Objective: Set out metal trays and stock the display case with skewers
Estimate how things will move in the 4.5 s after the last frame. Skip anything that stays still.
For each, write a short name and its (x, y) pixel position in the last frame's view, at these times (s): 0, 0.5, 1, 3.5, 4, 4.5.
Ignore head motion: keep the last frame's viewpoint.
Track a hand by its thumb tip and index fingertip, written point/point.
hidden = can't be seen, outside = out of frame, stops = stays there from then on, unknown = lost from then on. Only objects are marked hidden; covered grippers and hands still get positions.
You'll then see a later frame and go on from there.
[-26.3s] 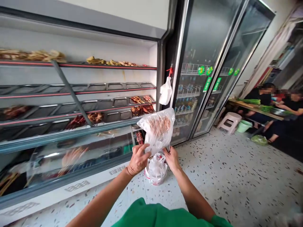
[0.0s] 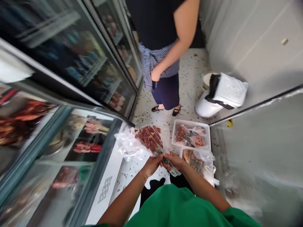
clear bag of red meat skewers: (151, 140) outside hidden hidden hidden hidden
left hand: (162, 155)/(160, 166) outside unknown
right hand: (163, 154)/(161, 165) outside outside unknown

